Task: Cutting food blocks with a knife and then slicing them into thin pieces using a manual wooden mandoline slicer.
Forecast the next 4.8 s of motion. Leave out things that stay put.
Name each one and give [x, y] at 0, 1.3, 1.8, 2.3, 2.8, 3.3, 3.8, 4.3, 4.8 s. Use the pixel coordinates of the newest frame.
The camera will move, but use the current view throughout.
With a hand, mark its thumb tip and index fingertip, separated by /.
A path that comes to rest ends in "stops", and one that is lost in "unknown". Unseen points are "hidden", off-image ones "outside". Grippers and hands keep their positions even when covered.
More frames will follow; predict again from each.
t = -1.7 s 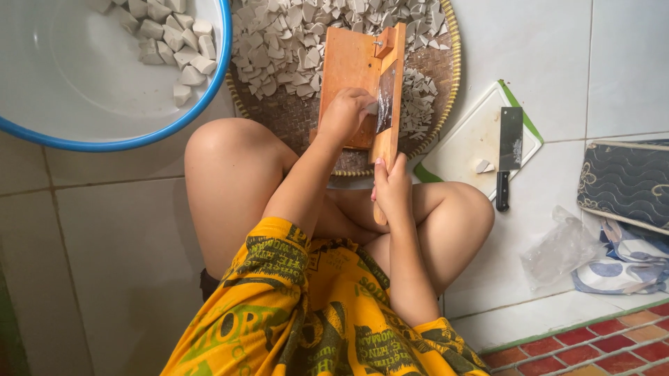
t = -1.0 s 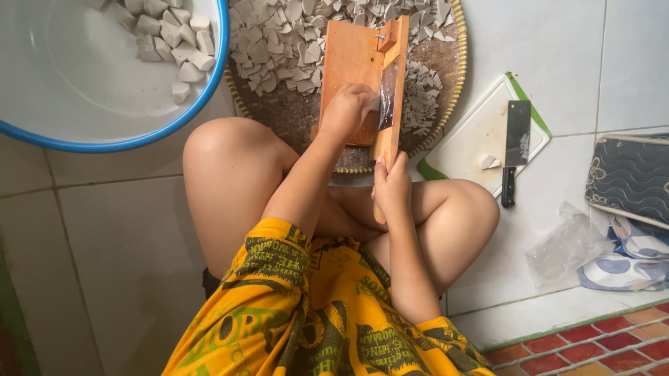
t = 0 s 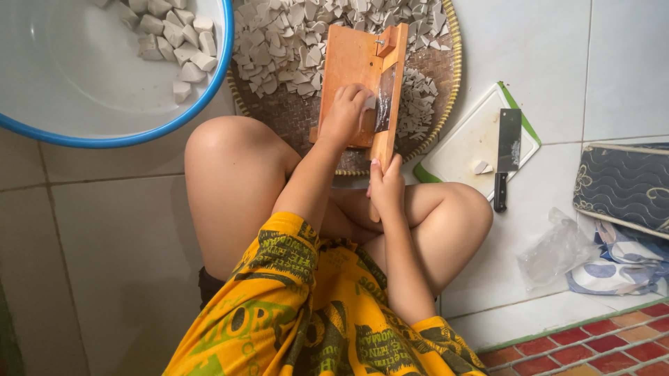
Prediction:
right hand: [377, 162]/[383, 162] [380, 162]/[384, 161] [376, 160]/[382, 160] [388, 152]/[382, 152] [391, 152]/[385, 151] [395, 149]/[388, 151] [380, 153]/[385, 151] stops

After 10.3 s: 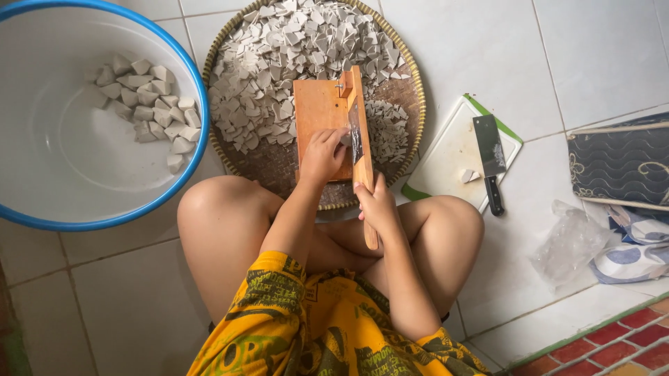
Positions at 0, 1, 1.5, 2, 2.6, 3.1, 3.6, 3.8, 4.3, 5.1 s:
right hand: [358, 186]/[366, 179] [358, 186]/[365, 182] [356, 186]/[365, 180] [357, 185]/[366, 180] [357, 185]/[364, 184] [357, 186]/[366, 181] [350, 182]/[370, 159] [349, 185]/[378, 159] [353, 190]/[379, 171] [336, 198]/[333, 183]

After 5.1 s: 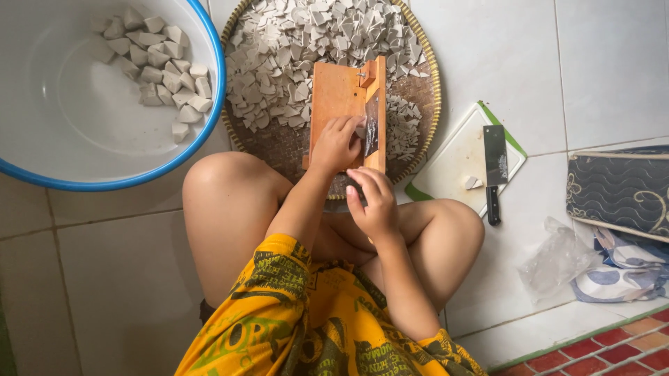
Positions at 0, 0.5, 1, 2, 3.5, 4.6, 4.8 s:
right hand: [348, 187]/[347, 171] [337, 193]/[339, 195] [336, 197]/[341, 202] [381, 193]/[388, 189] [338, 198]/[340, 196] [380, 194]/[387, 191] [385, 195]/[391, 192]

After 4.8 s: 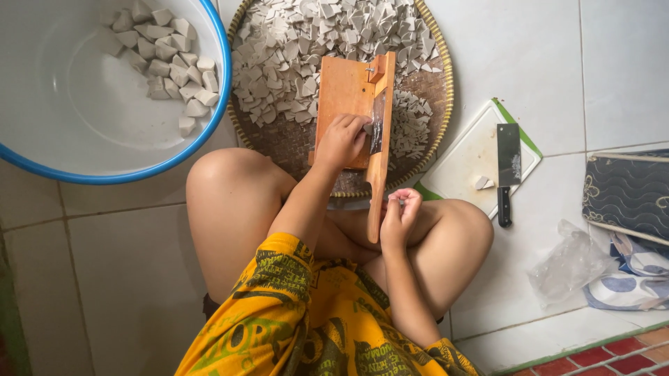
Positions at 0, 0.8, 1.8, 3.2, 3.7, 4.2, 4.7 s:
right hand: [391, 196]/[397, 192] [366, 198]/[364, 192] [357, 202]/[356, 208] [374, 196]/[380, 185] [352, 196]/[356, 188] [341, 198]/[345, 193] [384, 207]/[395, 196]

